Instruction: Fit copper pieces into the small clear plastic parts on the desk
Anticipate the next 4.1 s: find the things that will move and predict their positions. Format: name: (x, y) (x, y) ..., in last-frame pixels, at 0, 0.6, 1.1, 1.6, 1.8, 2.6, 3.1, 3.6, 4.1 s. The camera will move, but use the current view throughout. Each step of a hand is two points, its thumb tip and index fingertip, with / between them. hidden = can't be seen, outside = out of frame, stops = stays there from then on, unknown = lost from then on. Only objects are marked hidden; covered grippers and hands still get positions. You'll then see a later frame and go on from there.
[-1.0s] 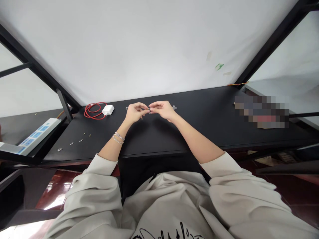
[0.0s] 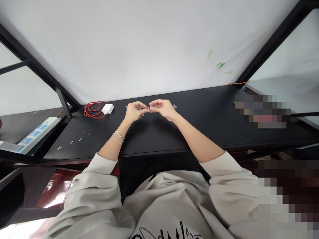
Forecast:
small clear plastic part: (149, 108) (149, 109) (149, 109) (150, 107) (149, 107) (150, 108) (150, 111) (149, 109) (134, 100)
small copper piece: (149, 109) (149, 110) (149, 109) hidden hidden hidden hidden hidden (134, 100)
left hand: (151, 110)/(145, 109) (150, 109)/(146, 109) (151, 110)/(146, 109) (151, 110)/(148, 109) (152, 112)/(149, 105) (151, 112)/(150, 108) (151, 112)/(150, 107) (151, 109)/(150, 106) (135, 100)/(133, 98)

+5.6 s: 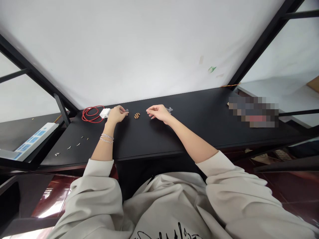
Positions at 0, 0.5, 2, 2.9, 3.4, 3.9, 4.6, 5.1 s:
small clear plastic part: hidden hidden hidden (157, 113) (157, 111) (158, 109) (152, 110) (150, 115)
left hand: (128, 114)/(124, 113) (126, 111)/(123, 111) (137, 117)/(139, 116) (139, 116)/(140, 114) (138, 114)/(139, 115) (140, 112)/(140, 112) (149, 114)/(148, 115) (150, 119)/(149, 119)
right hand: (145, 111)/(146, 112) (148, 107)/(149, 108) (160, 114)/(160, 115) (158, 114)/(159, 115) (157, 112)/(158, 112) (158, 110)/(158, 110) (153, 108)/(151, 107) (150, 113)/(149, 113)

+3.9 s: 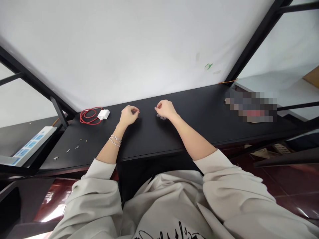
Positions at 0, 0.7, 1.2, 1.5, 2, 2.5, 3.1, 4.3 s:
small clear plastic part: (156, 108) (150, 110) (148, 114) (149, 117) stops
left hand: (138, 112)/(138, 113) (147, 113)/(146, 114) (148, 119)/(147, 119) (146, 120)/(146, 120) stops
right hand: (156, 109)/(156, 109) (151, 107)/(149, 107) (148, 113)/(147, 113) (148, 114)/(147, 114) (146, 117)/(143, 118) (146, 117)/(143, 118) (146, 117)/(143, 118) (147, 116)/(144, 116)

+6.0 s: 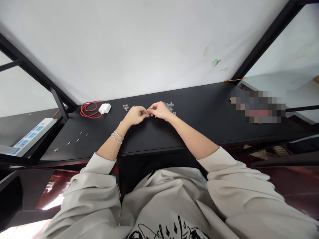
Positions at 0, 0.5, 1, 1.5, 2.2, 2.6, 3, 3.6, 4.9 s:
small clear plastic part: (149, 114) (149, 111) (150, 110) (152, 114) (152, 114) (150, 114) (150, 114) (135, 102) (125, 109)
small copper piece: hidden hidden hidden (151, 114) (151, 115) (150, 113) (150, 114) (135, 102) hidden
left hand: (148, 115)/(147, 115) (150, 112)/(147, 114) (152, 111)/(146, 109) (155, 116)/(150, 113) (155, 116)/(150, 112) (151, 114)/(151, 112) (149, 112)/(153, 111) (133, 96)/(134, 100) (124, 110)/(123, 108)
right hand: (147, 110)/(148, 113) (145, 107)/(148, 113) (144, 104)/(149, 111) (151, 112)/(151, 114) (152, 112)/(152, 113) (152, 113)/(154, 113) (152, 114)/(153, 114) (145, 102)/(150, 108) (145, 100)/(151, 107)

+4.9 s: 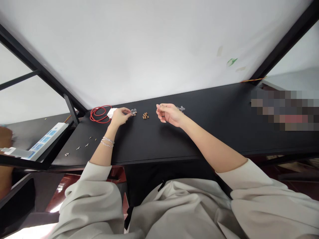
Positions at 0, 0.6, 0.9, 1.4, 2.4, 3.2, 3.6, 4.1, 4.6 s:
left hand: (132, 114)/(130, 113) (133, 114)/(131, 112) (133, 114)/(131, 112) (132, 114)/(131, 111) (126, 116)/(129, 110) (126, 117)/(129, 110) (134, 116)/(136, 107) stops
right hand: (155, 105)/(161, 112) (155, 105)/(160, 112) (155, 104)/(161, 111) (155, 104)/(161, 111) (169, 114)/(169, 108) (173, 112)/(169, 108) (170, 108)/(166, 107) (169, 109)/(165, 108) (167, 110)/(165, 109)

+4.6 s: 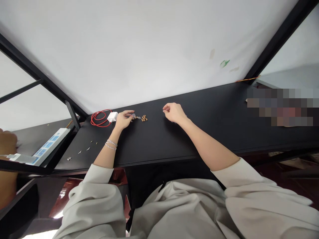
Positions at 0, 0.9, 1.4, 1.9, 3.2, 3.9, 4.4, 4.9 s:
small clear plastic part: (163, 111) (156, 117) (152, 117) (151, 118) (151, 118) (150, 119) (149, 120) (156, 110)
left hand: (133, 116)/(134, 112) (146, 120)/(148, 119) (151, 119)/(151, 119) (151, 119)/(150, 116) (152, 119)/(150, 118) (151, 120)/(147, 118) (150, 121)/(147, 120) (159, 109)/(155, 111)
right hand: (165, 112)/(162, 111) (156, 115)/(155, 116) (153, 114)/(154, 114) (151, 118)/(152, 117) (150, 120)/(151, 120) (149, 120)/(152, 120) (148, 121)/(151, 121) (155, 109)/(157, 111)

